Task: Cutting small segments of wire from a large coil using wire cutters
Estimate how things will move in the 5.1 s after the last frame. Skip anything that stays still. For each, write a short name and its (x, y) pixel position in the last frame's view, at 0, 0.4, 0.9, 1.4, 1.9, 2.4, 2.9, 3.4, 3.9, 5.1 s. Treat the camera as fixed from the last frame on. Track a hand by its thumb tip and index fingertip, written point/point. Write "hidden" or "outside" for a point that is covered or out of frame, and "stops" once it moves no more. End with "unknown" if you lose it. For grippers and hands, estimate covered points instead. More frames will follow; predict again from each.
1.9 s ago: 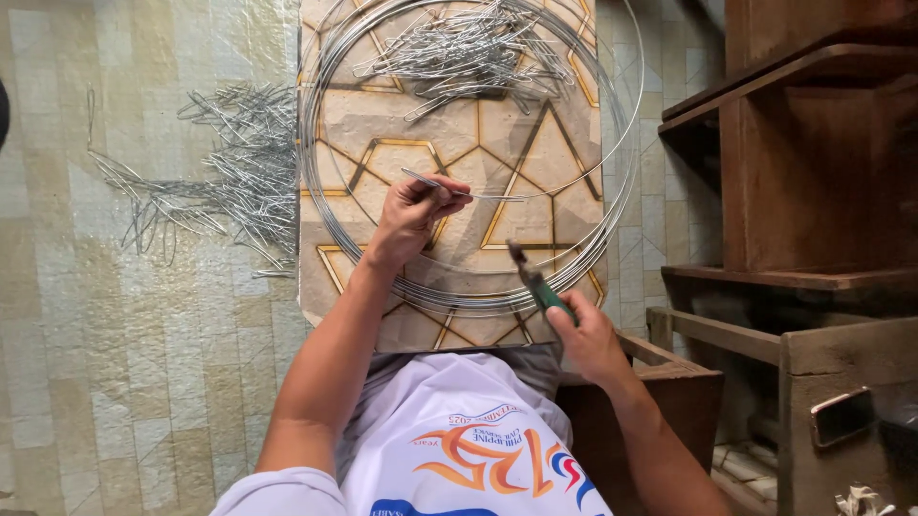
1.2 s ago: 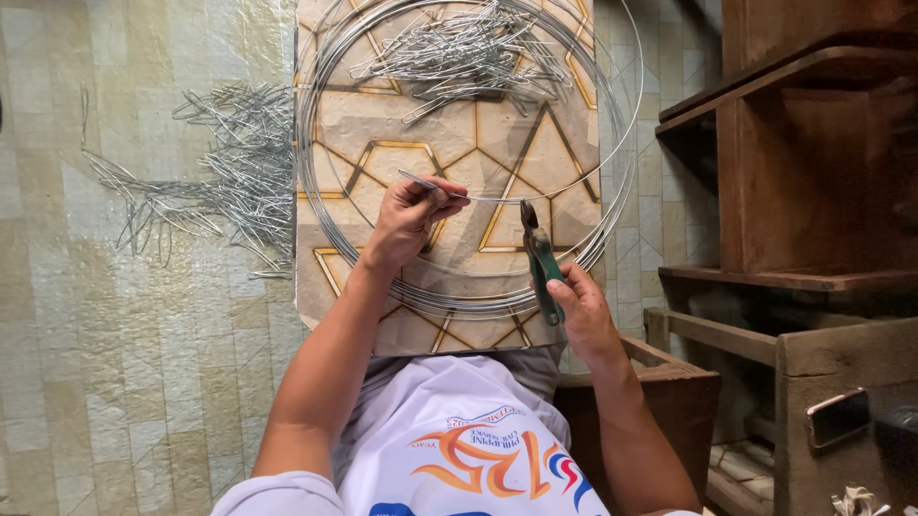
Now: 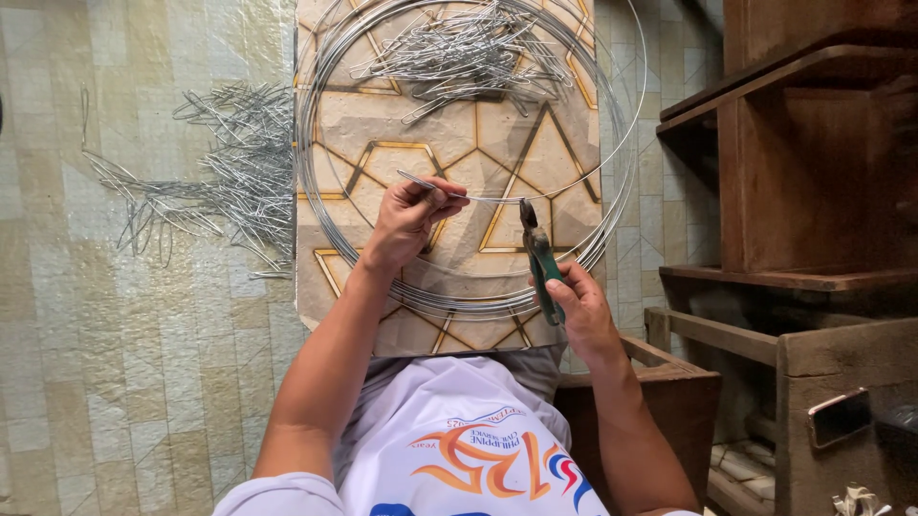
green-handled wire cutters: (542, 259) (541, 258) (538, 258) (542, 258) (536, 259) (547, 256) (540, 259) (534, 264) (533, 268) (510, 274)
short straight wire segments: (453, 195) (454, 195) (452, 198) (458, 221) (463, 231) (380, 202) (436, 200) (435, 211) stops
left hand: (445, 192)/(452, 187) (446, 191)/(451, 187) (443, 196)/(449, 189) (447, 218)/(455, 210) (454, 227)/(463, 220) (365, 189)/(373, 167) (451, 202)/(442, 190) (494, 234)/(505, 225) (491, 234)/(504, 231) (507, 223)/(507, 215)
right hand: (549, 280)/(542, 275) (551, 279)/(544, 272) (545, 269)/(528, 269) (540, 283)/(536, 260) (536, 282)/(543, 251) (548, 279)/(537, 265) (543, 282)/(531, 270) (538, 286)/(530, 265) (538, 289)/(538, 260) (516, 301)/(512, 268)

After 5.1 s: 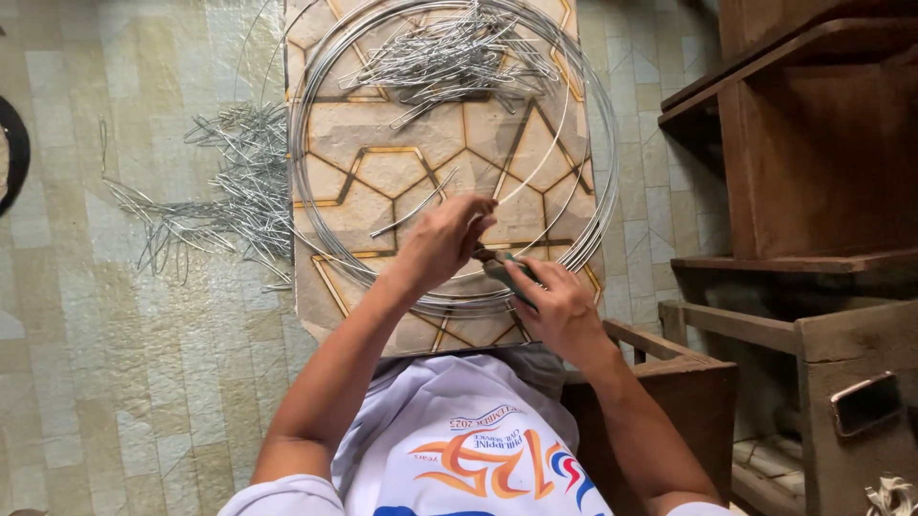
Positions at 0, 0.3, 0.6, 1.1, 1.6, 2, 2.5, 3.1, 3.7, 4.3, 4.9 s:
green-handled wire cutters: (505, 271) (508, 258) (528, 205) (563, 196) (635, 152) (622, 99) (610, 108) (618, 189) (514, 228) (541, 195) (558, 199)
left hand: (495, 220)/(494, 212) (493, 224)/(500, 218) (489, 215)/(495, 213) (448, 214)/(460, 212) (425, 239)/(434, 240) (445, 257)/(451, 257) (430, 230)/(438, 232) (373, 154)/(388, 158) (393, 163)/(411, 165) (448, 198)/(460, 193) (480, 207)/(483, 205)
right hand: (512, 297)/(506, 264) (501, 289)/(495, 258) (530, 229)/(534, 195) (563, 220)/(573, 189) (607, 164)/(647, 148) (581, 124)/(631, 105) (590, 135)/(614, 118) (601, 210)/(623, 195) (517, 250)/(523, 208) (516, 207)/(546, 175) (489, 210)/(511, 181)

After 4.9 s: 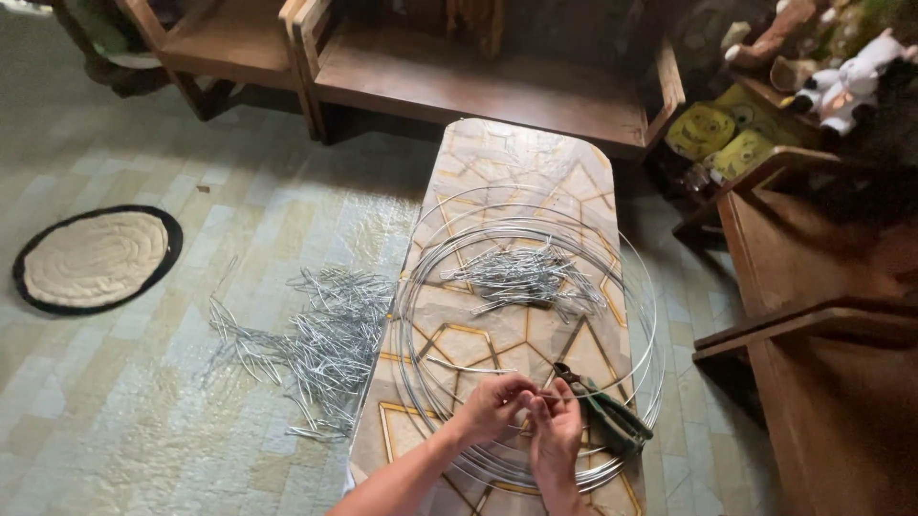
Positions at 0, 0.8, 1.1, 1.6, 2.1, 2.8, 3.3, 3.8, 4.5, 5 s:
left hand: (534, 396)/(537, 395) (530, 407)/(546, 401) (534, 407)/(550, 402) (540, 412)/(548, 407) (540, 414)/(543, 407) (534, 404)/(540, 401) (536, 405)/(531, 406) (538, 403)/(533, 399) (533, 401)/(529, 400) (530, 400)/(527, 405)
right hand: (539, 401)/(560, 381) (532, 399)/(566, 387) (534, 398)/(557, 386) (536, 400)/(553, 392) (538, 397)/(550, 392) stops

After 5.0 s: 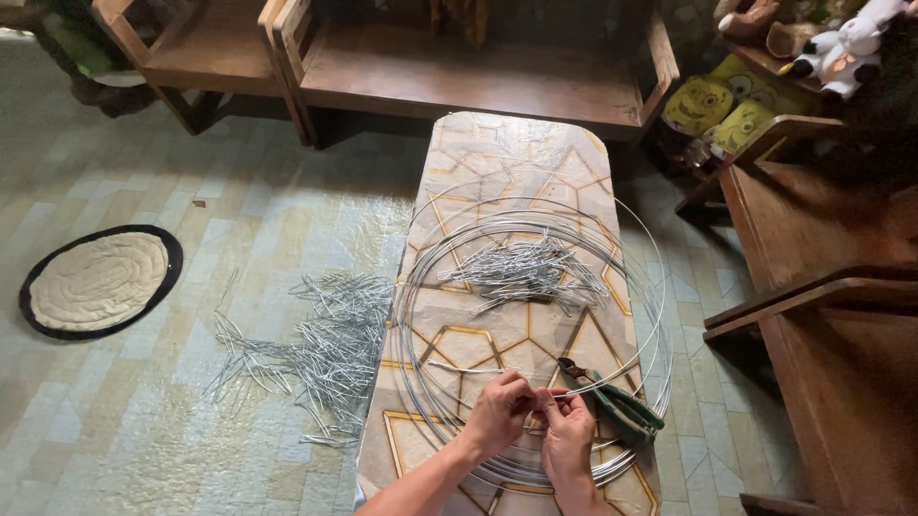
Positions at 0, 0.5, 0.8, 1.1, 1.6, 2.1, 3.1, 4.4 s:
right hand: (543, 393)/(550, 391) (549, 389)/(549, 387) (545, 393)/(550, 390) (542, 393)/(551, 393) (543, 392)/(550, 394) (544, 391)/(550, 393) (551, 393)/(558, 395) (563, 390)/(565, 394)

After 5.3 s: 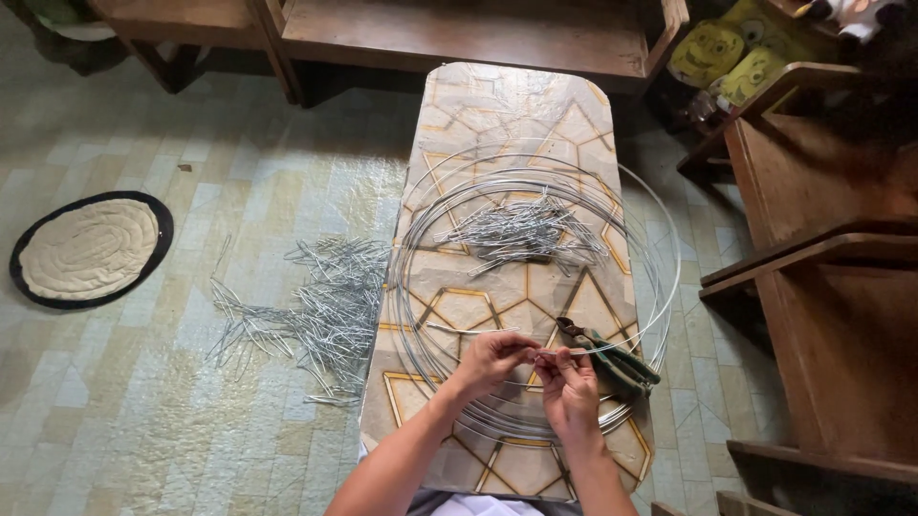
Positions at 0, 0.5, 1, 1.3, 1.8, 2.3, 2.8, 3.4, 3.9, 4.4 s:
green-handled wire cutters: (607, 355) (607, 355) (593, 349) (558, 319) stops
left hand: (535, 354)/(539, 347) (530, 371)/(532, 368) (518, 366)/(520, 368) (516, 369)/(519, 370) (516, 373)/(519, 376) (512, 374)/(513, 375) (507, 363)/(507, 365) (509, 372)/(506, 338) (506, 366)/(509, 364) (503, 368)/(491, 388)
right hand: (562, 352)/(563, 351) (548, 350)/(550, 353) (597, 372)/(609, 349) (556, 338)/(570, 319) (648, 289)/(645, 298) (665, 362)/(658, 359) (648, 398)/(655, 404) (571, 364)/(566, 364) (581, 372)/(574, 372) (580, 375)/(575, 375)

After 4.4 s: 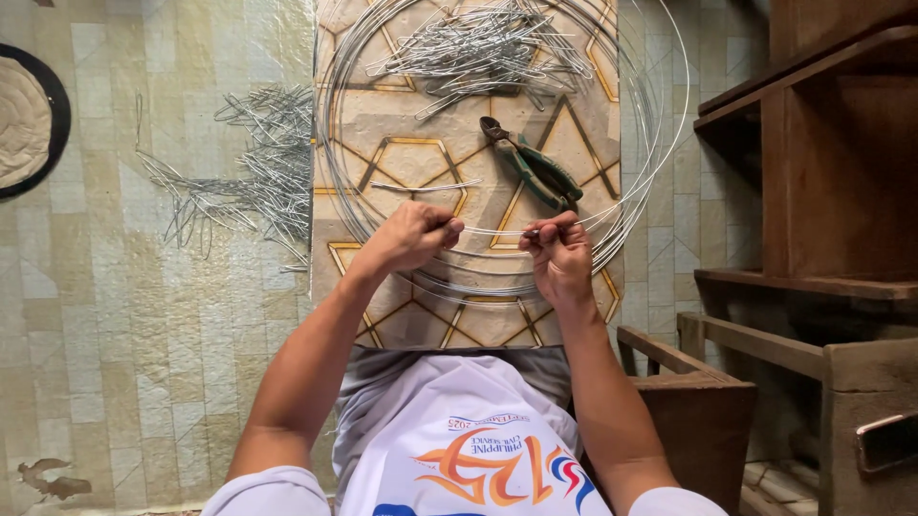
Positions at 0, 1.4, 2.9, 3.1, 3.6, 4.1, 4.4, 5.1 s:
green-handled wire cutters: (531, 162) (531, 162) (526, 161) (531, 172) (570, 280) (563, 277) stops
left hand: (460, 226)/(448, 249) (480, 244)/(467, 237) (494, 221)/(500, 217) stops
right hand: (550, 225)/(544, 224) (544, 222)/(543, 224) (524, 203)/(549, 177) (532, 212)/(554, 208) (596, 306)/(583, 309) (580, 300)/(561, 310) (589, 301)/(573, 309) (581, 304)/(570, 313)

